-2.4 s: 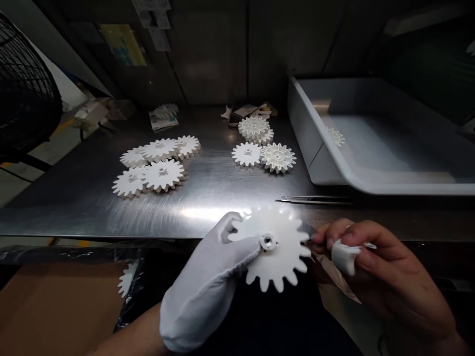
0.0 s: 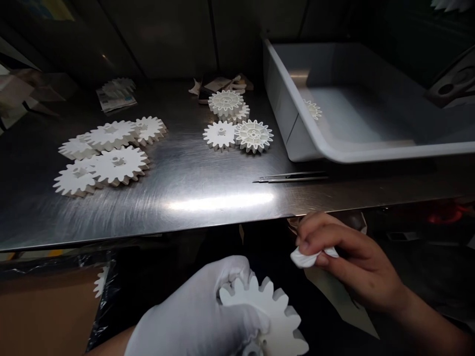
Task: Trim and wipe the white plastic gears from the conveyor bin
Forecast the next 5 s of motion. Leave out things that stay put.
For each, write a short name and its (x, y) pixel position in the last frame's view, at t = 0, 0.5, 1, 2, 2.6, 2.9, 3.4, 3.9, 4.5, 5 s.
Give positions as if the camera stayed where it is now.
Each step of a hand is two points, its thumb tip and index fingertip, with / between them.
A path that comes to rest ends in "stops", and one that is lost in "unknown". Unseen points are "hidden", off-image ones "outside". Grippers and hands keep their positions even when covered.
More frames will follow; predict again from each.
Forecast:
white plastic gear: (256, 338) (259, 343) (263, 343) (272, 344) (260, 336) (254, 327) (247, 316) (253, 306) (256, 338) (250, 339)
small white wiping cloth: (307, 257) (281, 267) (289, 306) (311, 278) (297, 291) (302, 259) (298, 267) (304, 251) (285, 291) (292, 262)
left hand: (285, 341)/(234, 322) (281, 344)/(257, 313) unknown
right hand: (310, 261)/(300, 259) (289, 268)/(278, 276) (324, 303)/(300, 320) (309, 268)/(301, 288) (300, 277)/(292, 297) (307, 259)/(295, 257) (309, 272)/(299, 270) (307, 257)/(298, 251) (305, 287)/(289, 300) (301, 258)/(287, 265)

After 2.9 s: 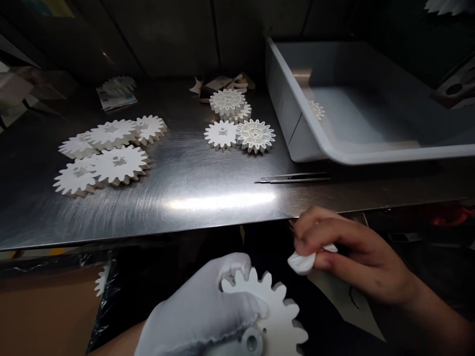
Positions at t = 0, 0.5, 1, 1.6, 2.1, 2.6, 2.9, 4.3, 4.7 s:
white plastic gear: (255, 330) (249, 317) (256, 306) (258, 336) (251, 339) (247, 330) (249, 319) hidden (226, 297)
small white wiping cloth: (304, 261) (300, 270) (305, 253) (287, 295) (293, 264) (299, 257) (290, 263) (270, 261) (263, 245)
left hand: (271, 309)/(248, 299) (253, 288)/(236, 291) (262, 291)/(243, 281) (286, 320)/(264, 312) (277, 323)/(260, 313) (267, 299)/(249, 297) (263, 291)/(246, 289) unknown
right hand: (308, 261)/(297, 259) (310, 274)/(301, 273) (308, 259)/(300, 253) (307, 291)/(290, 305) (303, 260)/(289, 268) (307, 253)/(297, 257) (301, 261)/(291, 262) (281, 252)/(266, 258) (274, 242)/(262, 243)

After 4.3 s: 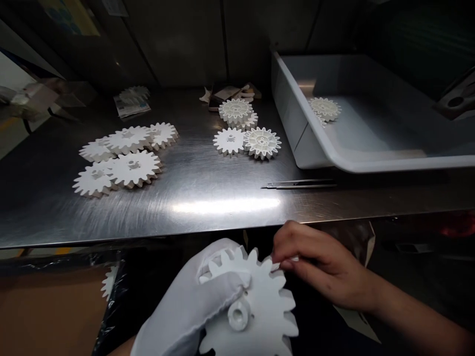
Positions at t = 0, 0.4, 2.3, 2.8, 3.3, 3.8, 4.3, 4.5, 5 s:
white plastic gear: hidden (238, 296) (169, 154) stops
white plastic gear: (230, 140) (230, 140) (225, 137) (215, 152) (233, 289) (241, 306) (251, 320) (247, 314) (249, 309)
small white wiping cloth: (281, 263) (275, 246) hidden hidden hidden (291, 243) (274, 284) (276, 259) (272, 282)
right hand: (290, 255)/(277, 260) (285, 245)/(274, 244) unknown

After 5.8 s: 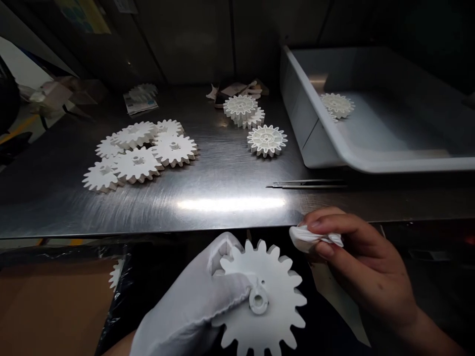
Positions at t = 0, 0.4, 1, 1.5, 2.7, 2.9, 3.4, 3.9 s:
white plastic gear: (259, 298) (265, 312) (249, 282) (248, 287) (244, 291) (246, 298) (246, 298) (240, 304)
small white wiping cloth: (309, 238) (301, 259) (330, 231) (293, 255) (291, 252) (297, 241) (297, 238) (275, 252)
left hand: (272, 296)/(252, 273) (274, 305)/(248, 287) (260, 245)/(256, 261) (254, 247)/(246, 260) (249, 246)/(236, 266) (255, 261)/(242, 270) (249, 273)/(252, 264) (252, 275)/(235, 275)
right hand: (317, 244)/(315, 233) (310, 262)/(307, 255) (338, 247)/(336, 241) (318, 258)/(299, 258) (317, 256)/(299, 255) (315, 249)/(298, 250) (314, 250)/(294, 251) (307, 263)/(281, 267)

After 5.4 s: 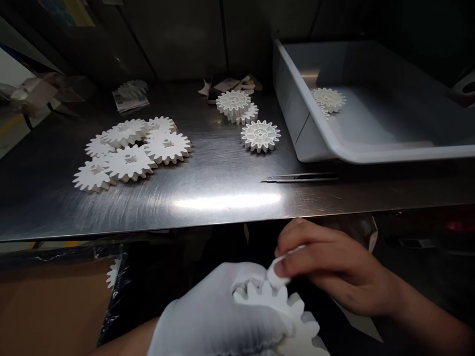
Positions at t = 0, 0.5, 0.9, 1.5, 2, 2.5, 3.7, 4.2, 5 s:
white plastic gear: (275, 341) (264, 350) (262, 335) (242, 275) (262, 285) (259, 335) hidden hidden (259, 314)
small white wiping cloth: (278, 272) (277, 277) (297, 276) (290, 240) (309, 242) (303, 296) (286, 276) (296, 251) (313, 276)
left hand: (292, 333)/(269, 317) (282, 330)/(264, 312) (276, 289)/(257, 293) (244, 229)/(256, 235) (262, 257)/(253, 263) (280, 308)/(286, 291) unknown
right hand: (299, 270)/(276, 283) (302, 270)/(279, 284) (314, 268)/(296, 271) (304, 246)/(292, 238) (320, 245)/(306, 241) (321, 291)/(307, 296) (308, 283)/(282, 284) (309, 254)/(296, 251) (323, 263)/(314, 270)

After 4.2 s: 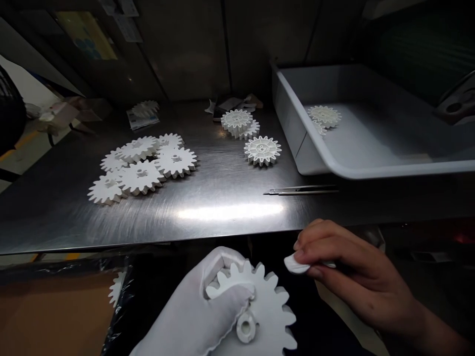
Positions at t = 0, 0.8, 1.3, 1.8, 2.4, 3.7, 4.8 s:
white plastic gear: hidden (264, 328) (283, 348) (280, 354) outside (254, 292) (140, 148)
small white wiping cloth: (299, 263) (316, 288) (323, 313) (331, 288) (331, 271) (319, 244) (306, 218)
right hand: (312, 266)/(299, 263) (325, 276)/(316, 282) (310, 309)/(329, 307) (314, 283)/(332, 289) (331, 285)/(324, 272) (317, 242)/(312, 237) (304, 217)/(302, 211)

